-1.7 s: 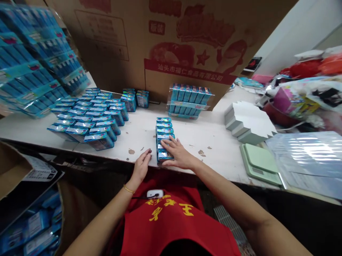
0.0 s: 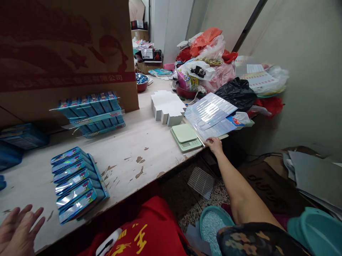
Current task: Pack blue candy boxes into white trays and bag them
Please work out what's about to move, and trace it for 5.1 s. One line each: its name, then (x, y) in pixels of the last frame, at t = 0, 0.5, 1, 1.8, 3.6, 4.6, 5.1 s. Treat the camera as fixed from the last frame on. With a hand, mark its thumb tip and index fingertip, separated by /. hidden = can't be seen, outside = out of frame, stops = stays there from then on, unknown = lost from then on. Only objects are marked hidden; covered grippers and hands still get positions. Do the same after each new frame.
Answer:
pair of blue candy boxes: (80, 201) (80, 201) (80, 201) (80, 201) outside outside outside
cardboard tray of blue candy boxes: (79, 183) (79, 183) (79, 183) (79, 183) (69, 228) (55, 232) (40, 245)
clear plastic bag: (208, 119) (201, 119) (87, 196) (43, 174) (57, 167) (41, 169) (34, 171)
right hand: (205, 142)/(207, 140) (191, 133)/(191, 134) (90, 227)/(90, 227) (81, 157)/(78, 146) (92, 174)/(90, 169) (87, 180)/(82, 176) (77, 174)/(77, 180)

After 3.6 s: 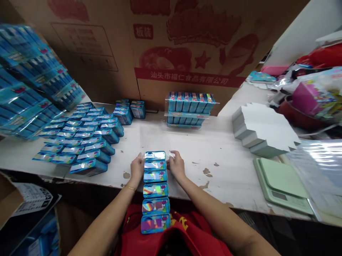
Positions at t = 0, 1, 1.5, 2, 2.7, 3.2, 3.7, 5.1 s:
pair of blue candy boxes: (156, 215) (155, 214) (155, 220) (155, 221) (155, 215) (155, 215) (155, 218) (154, 183)
cardboard tray of blue candy boxes: (156, 191) (155, 191) (154, 197) (154, 197) (156, 191) (156, 193) (156, 196) (153, 174)
clear plastic bag: (156, 140) (153, 140) (153, 141) (156, 146) (159, 147) (157, 145) (159, 152) (154, 174)
left hand: (146, 157)/(145, 153) (147, 149)/(145, 153) (144, 154)/(143, 158) (142, 172)/(144, 171) (145, 159)/(145, 161) (145, 169)/(145, 169) (144, 176)/(143, 180) (143, 200)/(145, 208)
right hand: (171, 158)/(169, 152) (169, 161)/(167, 156) (169, 154)/(166, 158) (170, 172)/(166, 170) (173, 161)/(171, 164) (170, 168)/(169, 168) (172, 176)/(172, 182) (156, 227)/(152, 233)

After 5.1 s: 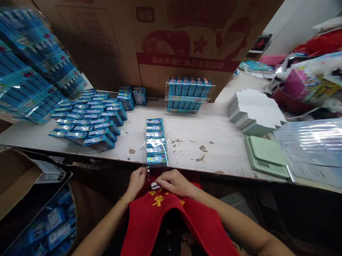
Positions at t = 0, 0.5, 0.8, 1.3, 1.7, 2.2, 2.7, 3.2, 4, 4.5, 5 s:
pair of blue candy boxes: (156, 156) (156, 156) (132, 143) (147, 84) (179, 58) hidden hidden hidden hidden hidden hidden
cardboard tray of blue candy boxes: (156, 142) (142, 136) (143, 134) (168, 87) (194, 63) (195, 70) stops
clear plastic bag: (157, 143) (143, 136) (143, 134) (168, 82) (195, 59) (195, 69) stops
white fold-up cardboard tray: (259, 108) (259, 108) (259, 108) (259, 108) (259, 108) (257, 105) (262, 98) (166, 147) (164, 146) (164, 149) (163, 141)
left hand: (147, 168)/(149, 175) (108, 142)/(113, 146) (122, 148)/(123, 153) (134, 62)/(131, 68) (172, 41)/(171, 43) (170, 37)/(166, 44) (163, 102)/(161, 104) (158, 176)/(157, 159) (151, 163)/(156, 163) (150, 165)/(153, 165) (161, 159)/(160, 162)
right hand: (159, 179)/(156, 184) (165, 118)/(164, 121) (157, 117)/(162, 118) (201, 57)/(204, 64) (227, 39)/(229, 44) (241, 112)/(248, 109) (275, 101)/(270, 103) (158, 168)/(154, 167) (180, 173)/(175, 165) (181, 168)/(177, 166) (170, 158)/(171, 161)

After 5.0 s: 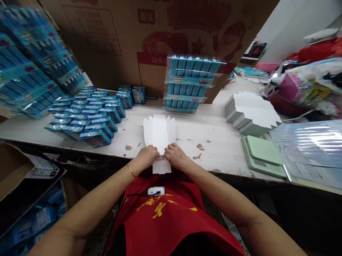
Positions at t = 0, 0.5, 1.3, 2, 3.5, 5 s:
white fold-up cardboard tray: (160, 139) (162, 140) (161, 140) (159, 137) (156, 131) (157, 131)
left hand: (157, 155)/(155, 158) (159, 155)/(159, 157) (158, 154)/(157, 156) (160, 152)/(159, 153) (160, 147)/(161, 148) (155, 154)/(159, 154)
right hand: (166, 155)/(167, 157) (171, 163)/(167, 163) (178, 167)/(173, 155) (169, 152)/(170, 155) (171, 151)/(169, 139) (167, 152)/(166, 139)

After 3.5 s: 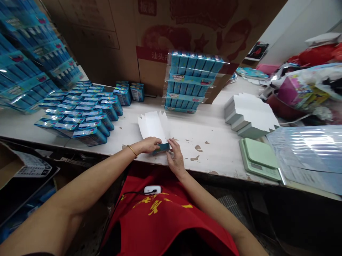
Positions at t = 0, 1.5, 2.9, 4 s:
white fold-up cardboard tray: (154, 132) (155, 131) (153, 166) (157, 161)
left hand: (158, 148)/(160, 149) (153, 155)/(157, 155) (142, 143)/(148, 139) (151, 131)/(150, 132)
right hand: (170, 152)/(168, 141) (165, 153)/(165, 140) (154, 145)/(151, 145) (163, 132)/(159, 124)

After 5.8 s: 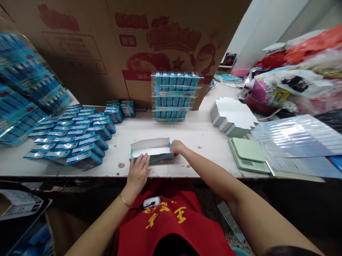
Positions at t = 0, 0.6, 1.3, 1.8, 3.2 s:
white fold-up cardboard tray: (152, 151) (152, 151) (155, 160) (154, 164) (141, 160)
left hand: (149, 170)/(151, 158) (148, 163)/(144, 164) (149, 153)/(151, 152) (144, 156)/(146, 156) (71, 163)/(61, 160)

